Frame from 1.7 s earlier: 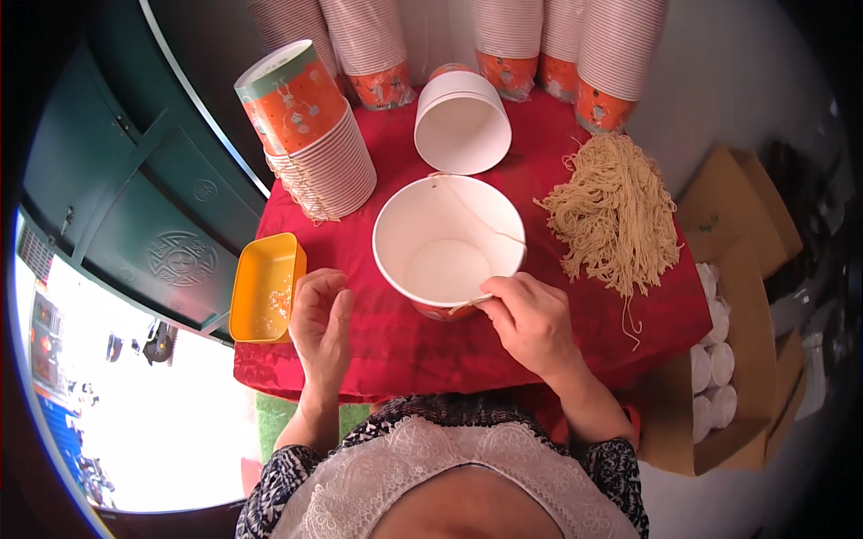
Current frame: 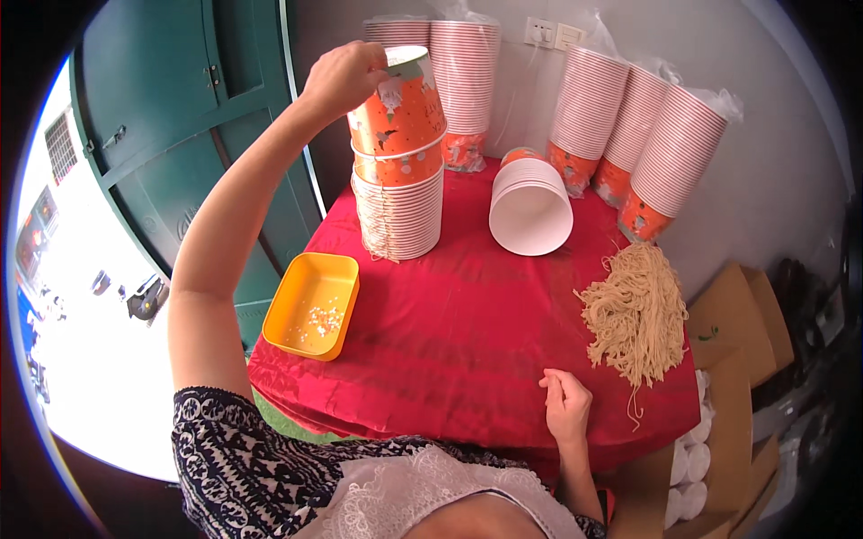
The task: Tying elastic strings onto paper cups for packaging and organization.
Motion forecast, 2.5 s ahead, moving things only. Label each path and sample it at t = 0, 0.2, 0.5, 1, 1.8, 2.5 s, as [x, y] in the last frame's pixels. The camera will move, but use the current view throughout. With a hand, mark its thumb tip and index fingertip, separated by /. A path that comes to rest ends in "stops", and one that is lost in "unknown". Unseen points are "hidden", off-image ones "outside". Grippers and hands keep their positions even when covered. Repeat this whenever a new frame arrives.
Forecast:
orange paper cup with string: [396, 105] [399, 122] [399, 127] [400, 133] [388, 130] [388, 130]
left hand: [384, 75]/[376, 68] [392, 83]/[389, 79] [397, 91]/[394, 86] [399, 101]/[394, 100] [512, 186]/[517, 174] [512, 205]/[524, 183]

